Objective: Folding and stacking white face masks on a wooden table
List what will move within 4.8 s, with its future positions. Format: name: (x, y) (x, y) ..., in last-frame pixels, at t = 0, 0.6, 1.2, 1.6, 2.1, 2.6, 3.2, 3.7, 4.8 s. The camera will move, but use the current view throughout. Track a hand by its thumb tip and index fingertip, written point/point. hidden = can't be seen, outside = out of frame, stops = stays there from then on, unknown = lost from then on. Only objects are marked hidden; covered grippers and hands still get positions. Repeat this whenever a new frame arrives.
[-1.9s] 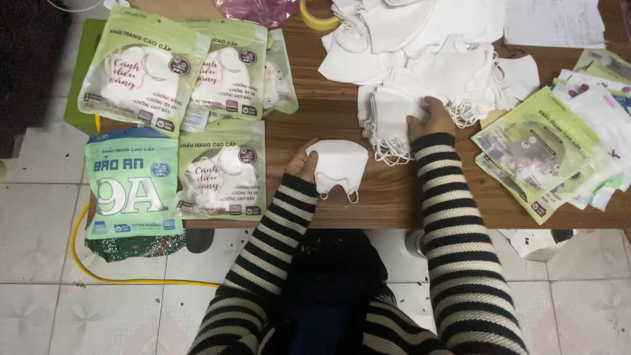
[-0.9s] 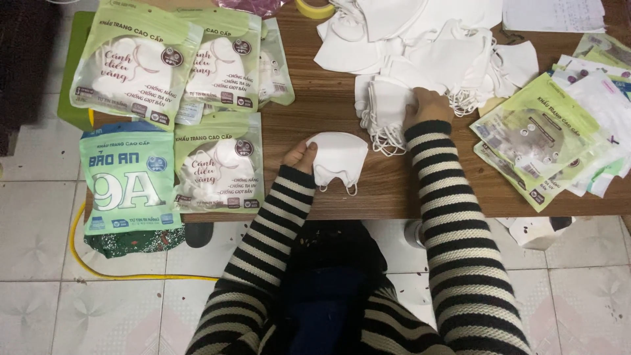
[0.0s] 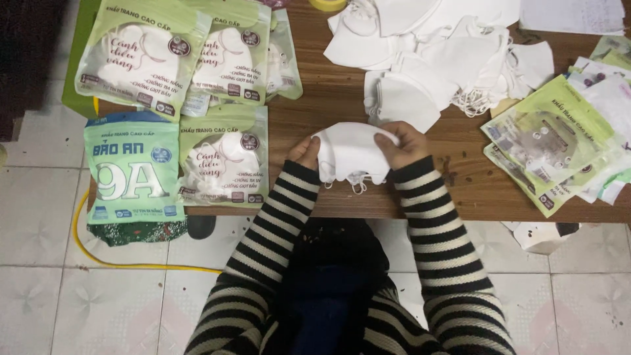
white face mask: (357, 150) (345, 155) (348, 154) (349, 154) (349, 155) (348, 155) (349, 153) hidden hidden
white face mask: hidden hidden hidden hidden hidden (400, 103) (399, 99) (353, 153) (347, 161)
left hand: (317, 136)/(325, 135) (323, 137)/(332, 136) (323, 138)/(330, 135) (325, 137)/(331, 135) (325, 138)/(330, 134) (324, 138)/(329, 133) (323, 137)/(329, 133) (322, 133)/(333, 134) (331, 140)/(337, 137)
right hand: (371, 131)/(375, 125) (358, 142)/(364, 136) (395, 118)/(419, 91) (395, 118)/(419, 89) (392, 120)/(419, 88) (393, 120)/(417, 81) (408, 105)/(412, 100) (356, 137)/(358, 129) (346, 146)/(349, 136)

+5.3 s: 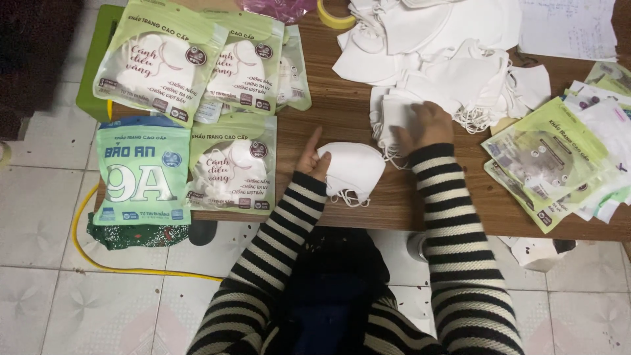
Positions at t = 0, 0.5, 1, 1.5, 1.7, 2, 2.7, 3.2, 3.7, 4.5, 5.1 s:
white face mask: hidden hidden hidden (400, 121) (399, 127) (389, 134) (358, 171) (357, 170) (358, 170) hidden hidden
white face mask: hidden hidden hidden hidden hidden hidden hidden (401, 123) (400, 125) (374, 162) (352, 171)
left hand: (325, 152)/(317, 130) (328, 155)/(333, 145) (332, 154)/(334, 143) (332, 155)/(334, 144) (331, 153)/(334, 144) (336, 149)/(339, 143) (336, 152)/(339, 147) (332, 150)/(338, 145) (333, 151)/(338, 148) (337, 149)/(344, 148) (337, 150)/(346, 150)
right hand: (400, 129)/(414, 107) (395, 135)/(417, 104) (393, 137)/(420, 101) (396, 138)/(418, 104) (411, 125)/(414, 120) (403, 126)/(409, 122) (394, 124)/(402, 109) (398, 134)/(418, 109) (398, 134)/(408, 122) (374, 147)/(374, 138) (354, 159)/(358, 154)

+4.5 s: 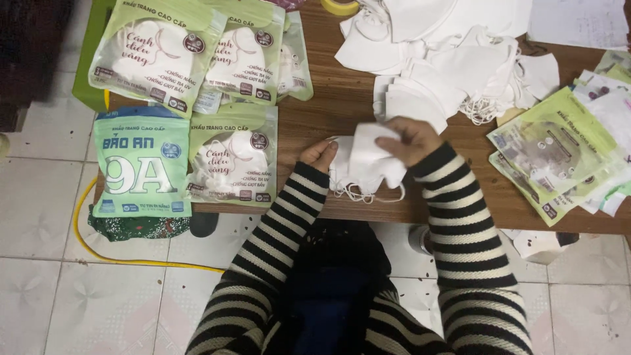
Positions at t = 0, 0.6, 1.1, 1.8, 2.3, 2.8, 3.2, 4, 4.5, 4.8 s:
white face mask: (376, 155) (353, 164) (355, 164) (359, 162) (359, 162) hidden hidden hidden hidden hidden
white face mask: hidden hidden hidden (404, 115) (409, 112) (357, 160) stops
right hand: (375, 139)/(375, 130) (355, 152)/(359, 147) (370, 169)/(372, 151) (408, 128)/(423, 105) (417, 120)/(429, 114) (362, 156)/(370, 145) (367, 143)/(369, 144) (411, 129)/(429, 108) (411, 129)/(428, 112) (423, 121)/(429, 120)

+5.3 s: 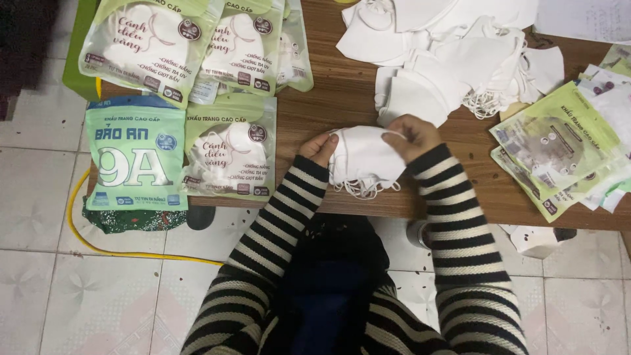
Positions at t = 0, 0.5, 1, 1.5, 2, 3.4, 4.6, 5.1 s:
stack of white face masks: (357, 160) (357, 160) (344, 156) (358, 157) (362, 157) stops
white face mask: (368, 154) (358, 157) (341, 144) (315, 135) (362, 153) hidden hidden hidden
white face mask: hidden hidden hidden (478, 104) (478, 104) (382, 159) (367, 157) (365, 157)
left hand: (337, 133)/(343, 133) (336, 140)/(340, 138) (310, 133)/(314, 122) (295, 119)/(299, 112) (345, 135)/(343, 129) (336, 136)/(345, 132) (341, 145)/(347, 138) (341, 146)/(346, 137)
right hand: (382, 134)/(387, 129) (370, 135)/(374, 131) (372, 148)/(383, 133) (369, 159)/(378, 139) (433, 117)/(453, 96) (385, 152)/(393, 148) (424, 121)/(448, 98) (428, 121)/(446, 99)

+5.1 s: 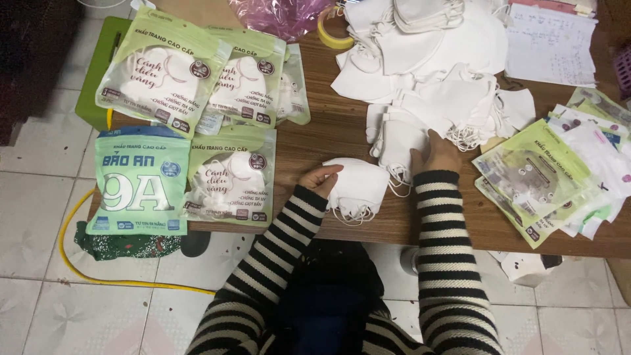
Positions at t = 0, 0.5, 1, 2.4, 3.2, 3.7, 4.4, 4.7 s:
white face mask: (402, 144) (383, 169) (356, 186) hidden hidden hidden hidden hidden
white face mask: hidden hidden (399, 144) (355, 187) (356, 185) (356, 186) hidden hidden
white face mask: hidden hidden hidden hidden (400, 146) (400, 148) (358, 185) (349, 188)
right hand: (414, 152)/(430, 133) (404, 152)/(411, 146) (406, 144)/(417, 135) (361, 173)/(368, 165) (399, 153)/(422, 131) (400, 154)/(416, 143) (361, 185)/(367, 169) (352, 185)/(359, 174)

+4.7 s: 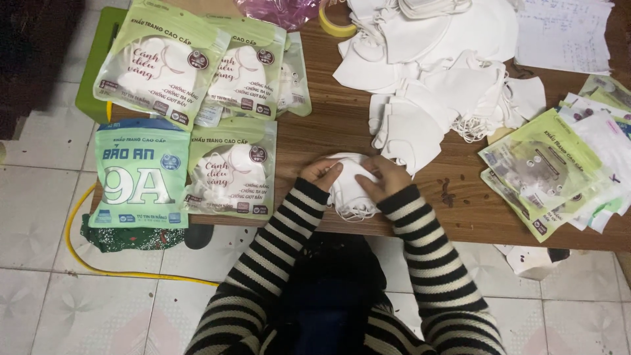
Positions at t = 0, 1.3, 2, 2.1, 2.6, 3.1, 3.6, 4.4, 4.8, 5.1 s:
white face mask: hidden (412, 136) (412, 136) (412, 136) (411, 138) (415, 147) (361, 186) (353, 189) (296, 158) (293, 159)
left hand: (340, 163)/(341, 160) (342, 164)/(342, 161) (339, 166)/(340, 162) (338, 165)/(339, 162) (336, 164)/(337, 160) (336, 169)/(338, 165) (325, 167)/(330, 159) (332, 174)/(336, 161) (257, 156)/(260, 142) (254, 150)/(255, 134)
right hand: (356, 178)/(363, 167) (444, 208)/(446, 200) (454, 173)/(452, 170) (443, 161)/(445, 159) (416, 145)/(430, 138) (438, 146)/(444, 147) (396, 184)/(400, 188) (372, 178)/(377, 176) (352, 190)/(366, 166) (356, 187)/(367, 177)

